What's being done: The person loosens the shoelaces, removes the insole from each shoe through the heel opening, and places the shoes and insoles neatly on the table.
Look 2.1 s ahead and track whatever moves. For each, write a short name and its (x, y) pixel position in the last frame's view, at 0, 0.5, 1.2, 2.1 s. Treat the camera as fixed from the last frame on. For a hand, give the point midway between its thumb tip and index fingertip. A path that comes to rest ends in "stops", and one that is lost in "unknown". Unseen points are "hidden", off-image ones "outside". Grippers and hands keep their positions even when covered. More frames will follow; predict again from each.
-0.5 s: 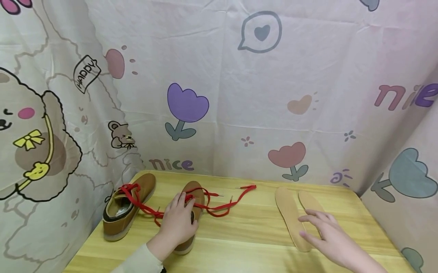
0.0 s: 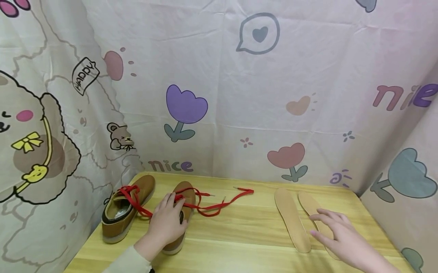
brown shoe with red laces: (178, 217) (170, 216) (162, 215) (159, 208)
right hand: (306, 228) (313, 229) (318, 229) unknown

